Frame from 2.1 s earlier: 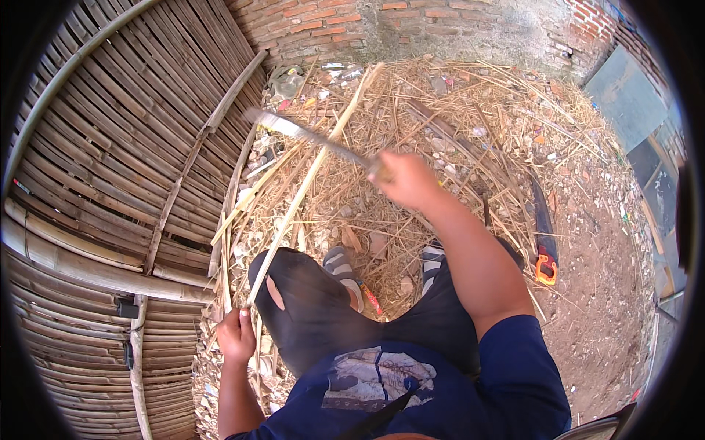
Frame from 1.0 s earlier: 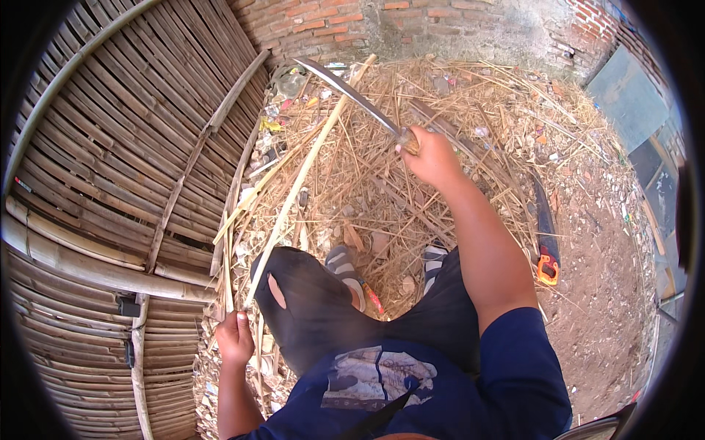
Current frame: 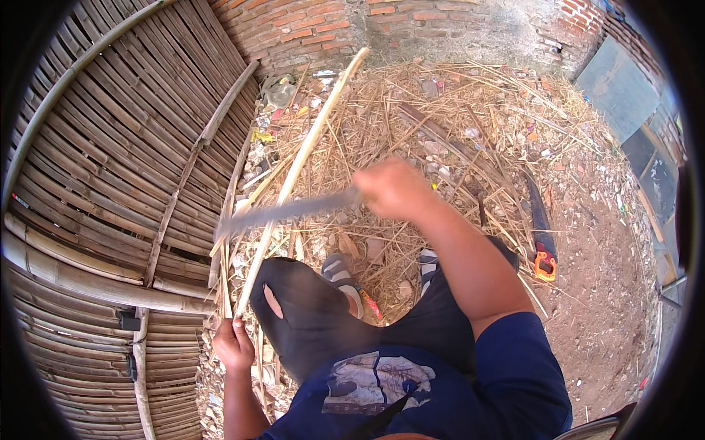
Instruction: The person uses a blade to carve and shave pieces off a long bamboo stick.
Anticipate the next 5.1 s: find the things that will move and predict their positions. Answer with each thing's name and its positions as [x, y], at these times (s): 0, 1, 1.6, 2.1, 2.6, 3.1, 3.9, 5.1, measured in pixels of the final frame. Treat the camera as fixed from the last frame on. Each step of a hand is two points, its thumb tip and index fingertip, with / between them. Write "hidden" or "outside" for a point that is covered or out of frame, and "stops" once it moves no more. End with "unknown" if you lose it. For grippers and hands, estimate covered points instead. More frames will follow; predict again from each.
long bamboo strip: [292, 178] [314, 195] [314, 199] [311, 198] [313, 190] [298, 190] [300, 198] [315, 214]
machete with wooden handle: [303, 207] [317, 166] [315, 192] [372, 103] [409, 101] [426, 91] [386, 111] [361, 133]
right hand: [367, 192]/[362, 185] [377, 176]/[378, 173] [378, 187]/[376, 181] [396, 160]/[405, 156] [408, 150]/[414, 143] [423, 139]/[428, 132] [406, 169]/[410, 161] [399, 169]/[400, 158]

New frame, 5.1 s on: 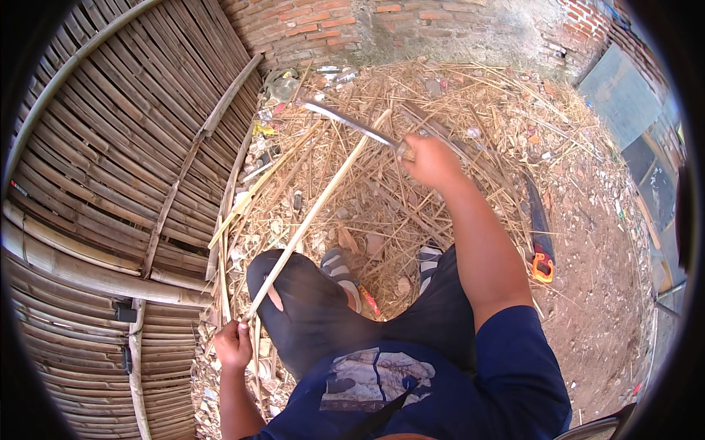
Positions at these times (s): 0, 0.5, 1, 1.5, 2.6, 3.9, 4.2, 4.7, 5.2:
long bamboo strip: [315, 209] [316, 205] [308, 192] [309, 199] [318, 209] [310, 205] [310, 196] stops
machete with wooden handle: [363, 129] [326, 162] [322, 165] [347, 142] [355, 124] [367, 114] [327, 161] [359, 117] [339, 137]
right hand: [401, 165]/[402, 154] [384, 176]/[386, 168] [385, 175]/[386, 163] [391, 167]/[393, 159] [395, 162]/[398, 156] [398, 159]/[398, 151] [384, 174]/[383, 165] [386, 164]/[389, 159] [377, 172]/[379, 164]

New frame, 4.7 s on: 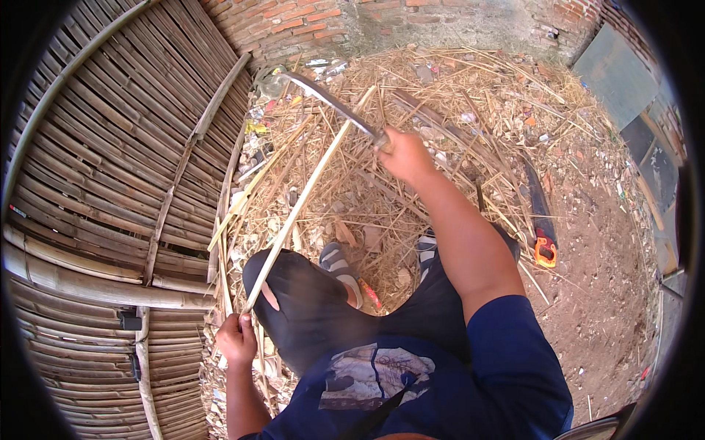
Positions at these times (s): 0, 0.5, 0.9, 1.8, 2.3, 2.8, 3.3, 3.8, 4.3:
long bamboo strip: [305, 192] [302, 190] [296, 194] [297, 203] [296, 207] [285, 211] [257, 207] [232, 194] [233, 186]
machete with wooden handle: [344, 110] [325, 132] [360, 100] [367, 100] [379, 102] [361, 110] [380, 117] [371, 147] [327, 180]
left hand: [245, 314]/[243, 326] [241, 314]/[239, 325] [235, 323]/[233, 331] [236, 311]/[231, 324] [232, 310]/[226, 321] [246, 252]/[229, 266] [128, 298]/[118, 262] [101, 230]/[128, 183] [149, 190]/[185, 175]
right hand: [375, 155]/[378, 150] [366, 164]/[368, 155] [389, 148]/[387, 140] [390, 145]/[392, 138] [389, 151]/[394, 142] [351, 158]/[355, 154] [356, 138]/[358, 140] [361, 164]/[374, 172] [339, 200]/[350, 190]

